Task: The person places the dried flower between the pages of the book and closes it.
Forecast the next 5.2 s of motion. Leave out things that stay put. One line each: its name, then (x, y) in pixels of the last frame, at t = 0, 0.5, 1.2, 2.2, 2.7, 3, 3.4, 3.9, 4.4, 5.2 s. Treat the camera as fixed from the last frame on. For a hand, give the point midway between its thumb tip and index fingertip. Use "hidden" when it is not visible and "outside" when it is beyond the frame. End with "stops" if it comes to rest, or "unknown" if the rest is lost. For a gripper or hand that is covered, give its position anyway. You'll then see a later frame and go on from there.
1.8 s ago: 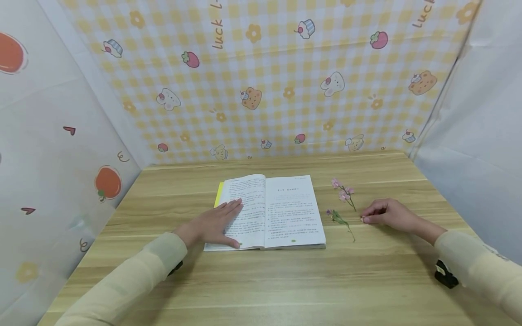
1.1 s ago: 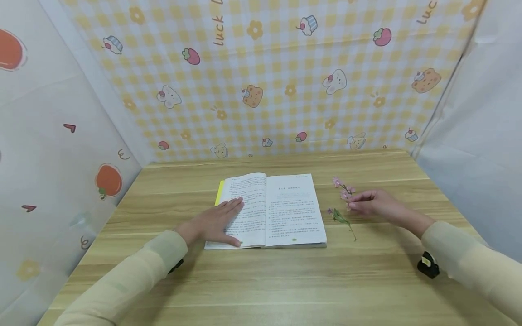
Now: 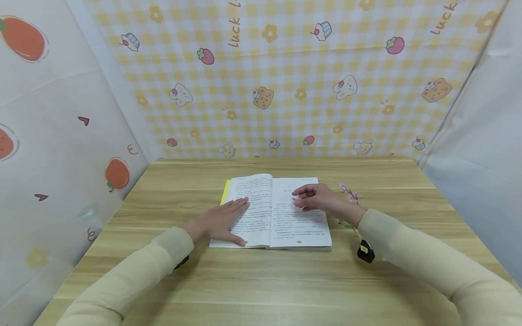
small pink dried blossom: (295, 200) (281, 208) stops
right hand: (291, 200) (278, 209) (274, 212) (291, 194) (302, 181) (303, 182) (305, 183) (305, 184) (305, 183) (308, 172)

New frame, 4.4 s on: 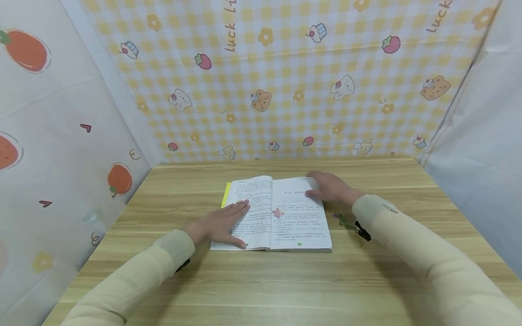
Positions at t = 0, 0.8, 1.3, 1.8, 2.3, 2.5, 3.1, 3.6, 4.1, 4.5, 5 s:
right hand: (304, 184) (306, 173) (309, 170) (291, 189) (270, 210) (266, 216) (260, 224) unknown

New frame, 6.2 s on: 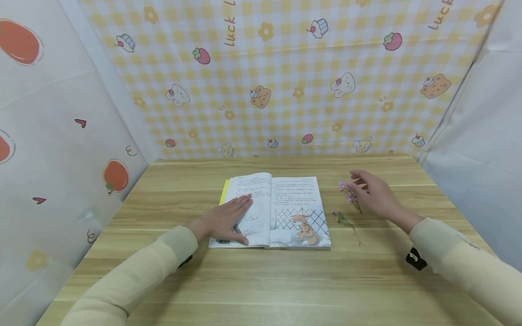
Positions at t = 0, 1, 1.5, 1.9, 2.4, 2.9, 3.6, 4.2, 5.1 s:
right hand: (347, 179) (356, 195) (356, 197) (358, 195) (358, 194) (356, 190) (355, 193) (355, 190) (350, 182)

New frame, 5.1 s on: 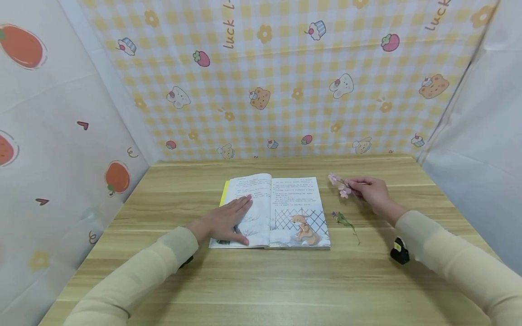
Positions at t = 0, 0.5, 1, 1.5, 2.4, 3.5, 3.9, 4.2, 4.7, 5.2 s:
pink dried flower sprig: (341, 186) (332, 183) (314, 188) (298, 193) (281, 201) (279, 205) stops
right hand: (349, 182) (339, 181) (323, 185) (305, 191) (284, 199) (288, 196) (297, 187) (301, 182) stops

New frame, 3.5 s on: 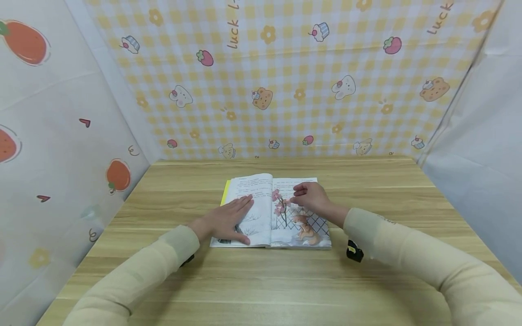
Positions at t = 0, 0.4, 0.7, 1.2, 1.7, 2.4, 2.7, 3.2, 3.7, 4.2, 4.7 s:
right hand: (290, 196) (299, 187) (303, 182) (304, 183) (304, 184) (304, 184) (305, 181) (313, 171) (307, 176) (283, 197) (260, 222)

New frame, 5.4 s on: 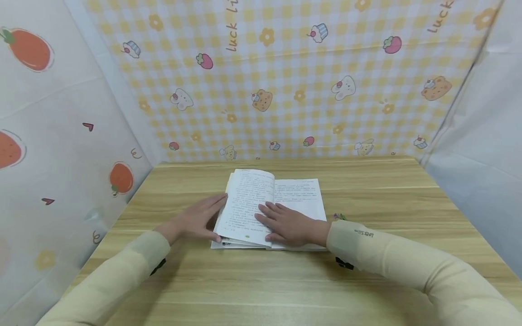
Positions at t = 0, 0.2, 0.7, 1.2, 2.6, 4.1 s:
left hand: (221, 219) (221, 219) (237, 221) (241, 222) unknown

